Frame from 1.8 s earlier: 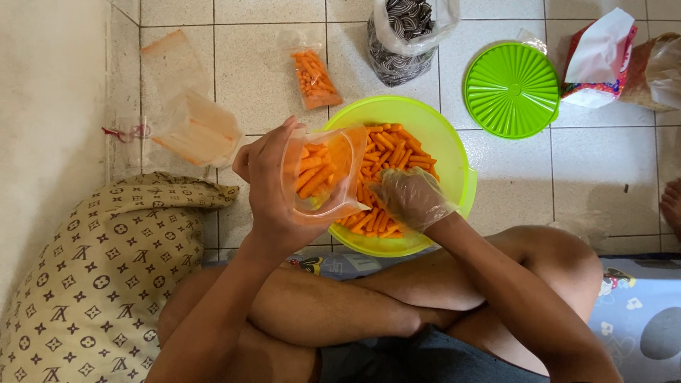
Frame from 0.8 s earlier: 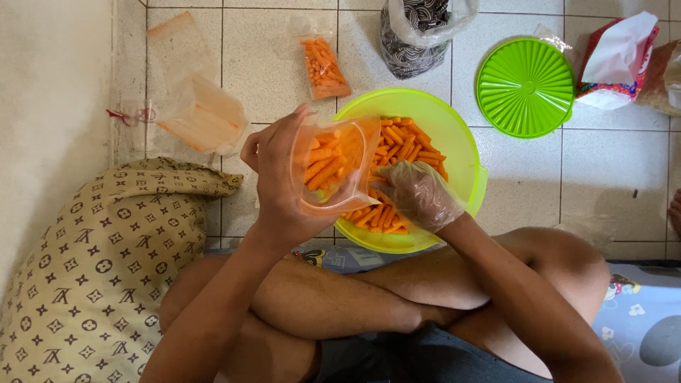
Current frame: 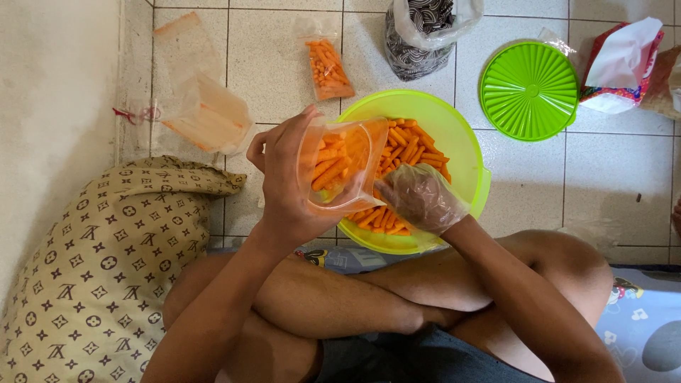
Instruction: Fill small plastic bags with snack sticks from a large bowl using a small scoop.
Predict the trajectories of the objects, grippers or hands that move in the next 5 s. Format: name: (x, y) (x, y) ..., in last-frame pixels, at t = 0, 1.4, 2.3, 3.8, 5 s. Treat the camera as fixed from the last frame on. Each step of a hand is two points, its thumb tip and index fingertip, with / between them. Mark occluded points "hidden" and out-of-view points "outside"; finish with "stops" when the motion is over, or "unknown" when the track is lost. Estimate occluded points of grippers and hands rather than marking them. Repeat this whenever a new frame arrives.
clear plastic bag of orange snack sticks: (342, 165) (327, 158) (353, 166) (262, 116) (305, 127)
left hand: (359, 170)/(310, 119) (348, 159)/(292, 112) (362, 175)/(372, 135) (310, 126)/(218, 74) (337, 141)/(272, 77)
right hand: (381, 185)/(392, 188) (405, 169)/(425, 190) (419, 150)/(427, 171) (369, 189)/(383, 189) (386, 183)/(398, 188)

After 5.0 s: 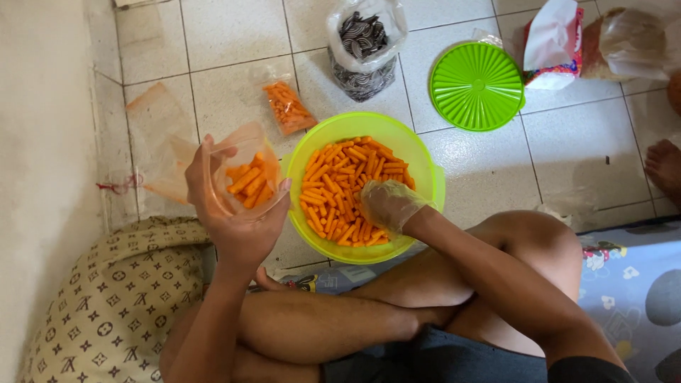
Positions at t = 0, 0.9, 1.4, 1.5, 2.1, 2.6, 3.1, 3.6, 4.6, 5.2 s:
clear plastic bag of orange snack sticks: (248, 176) (253, 175) (253, 176) (253, 176) (252, 176) (260, 180) (263, 179) (266, 181) stops
left hand: (284, 180)/(205, 142) (291, 182)/(212, 144) (289, 183)/(210, 145) (289, 182)/(210, 145) (285, 180)/(213, 146) (291, 187)/(220, 147) (293, 188)/(226, 147) (290, 187)/(229, 150) (290, 188)/(233, 150) (296, 189)/(235, 151)
right hand: (359, 203)/(374, 205) (352, 193)/(345, 172) (357, 194)/(367, 190) (357, 193)/(371, 194) (351, 204)/(369, 193) (366, 211)/(359, 212) (376, 202)/(364, 212) (358, 211)/(355, 204) (342, 215)/(374, 212) (344, 217)/(372, 213)

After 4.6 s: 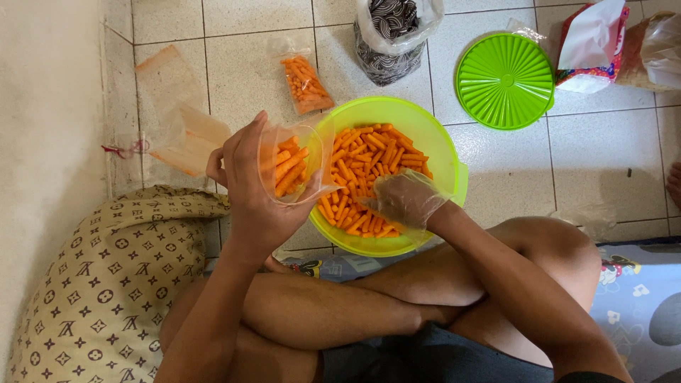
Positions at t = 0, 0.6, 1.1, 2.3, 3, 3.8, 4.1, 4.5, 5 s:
left hand: (315, 171)/(262, 124) (321, 173)/(265, 126) (320, 173)/(265, 127) (320, 173)/(268, 129) (326, 176)/(271, 128) (324, 175)/(276, 130) (323, 174)/(273, 129) (330, 175)/(275, 130) (321, 174)/(277, 129)
right hand: (358, 203)/(391, 203) (360, 205)/(390, 204) (357, 205)/(392, 206) (356, 198)/(376, 192) (359, 203)/(386, 205) (369, 204)/(364, 200) (373, 201)/(371, 199) (357, 200)/(359, 175) (370, 198)/(361, 195)

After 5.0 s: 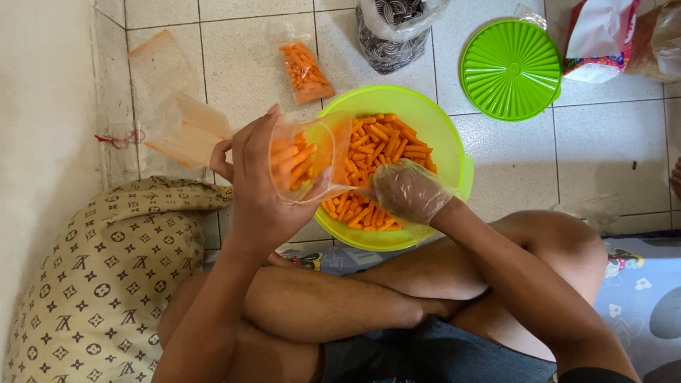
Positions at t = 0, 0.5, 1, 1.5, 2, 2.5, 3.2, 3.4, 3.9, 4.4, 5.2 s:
clear plastic bag of orange snack sticks: (306, 157) (307, 158) (308, 158) (322, 164) (330, 178) (327, 172) (204, 149) (234, 139) (219, 140) (265, 151) (281, 156)
left hand: (324, 166)/(279, 118) (325, 166)/(277, 119) (325, 169)/(282, 120) (344, 192)/(310, 128) (341, 187)/(346, 147) (344, 187)/(333, 135) (254, 153)/(135, 120) (292, 154)/(177, 114) (263, 137)/(164, 108) (307, 160)/(217, 112) (322, 166)/(246, 115)
right hand: (372, 189)/(363, 187) (356, 189)/(385, 186) (363, 183)/(381, 184) (389, 165)/(386, 153) (389, 165)/(391, 145) (401, 168)/(404, 160) (374, 172)/(386, 187) (377, 173)/(389, 182) (367, 175)/(362, 148) (348, 165)/(356, 131) (372, 162)/(371, 161)

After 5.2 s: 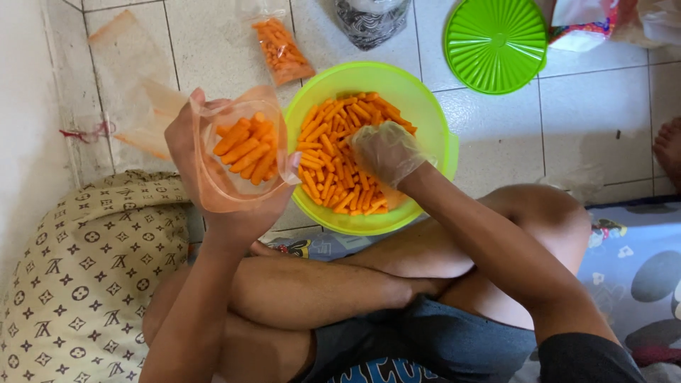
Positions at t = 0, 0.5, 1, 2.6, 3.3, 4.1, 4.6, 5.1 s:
clear plastic bag of orange snack sticks: (245, 146) (264, 156) (285, 157) (305, 168) stops
left hand: (294, 154)/(197, 101) (306, 157)/(220, 121) (309, 159)/(252, 115) (311, 176)/(315, 135) (311, 178)/(309, 131) (320, 185)/(296, 127) stops
right hand: (355, 144)/(355, 143) (347, 163)/(376, 158) (355, 161)/(376, 159) (385, 145)/(380, 175) (378, 162)/(367, 139) (372, 176)/(379, 172) (374, 193)/(383, 194) (371, 154)/(370, 147)

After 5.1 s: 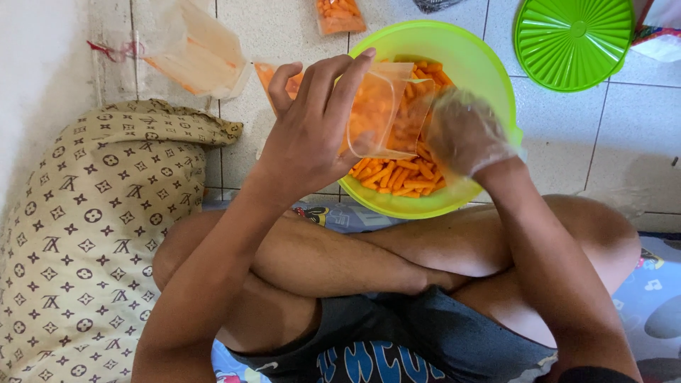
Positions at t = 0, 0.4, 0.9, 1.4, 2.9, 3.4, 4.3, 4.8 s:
clear plastic bag of orange snack sticks: (371, 109) (373, 109) (368, 106) (374, 106) (368, 101) (362, 103) (366, 114) (357, 116)
handful of orange snack sticks: hidden hidden hidden hidden hidden (457, 94) (419, 130) (404, 120)
left hand: (380, 131)/(367, 58) (380, 130)/(370, 59) (374, 123)/(361, 51) (378, 121)/(364, 53) (378, 118)/(362, 48) (365, 124)/(362, 55) (346, 114)/(382, 75) (343, 123)/(383, 81)
right hand: (424, 115)/(422, 108) (437, 108)/(438, 94) (422, 120)/(408, 80) (419, 121)/(418, 110) (432, 104)/(466, 135) (481, 116)/(460, 84) (416, 135)/(446, 121) (398, 108)/(406, 104)

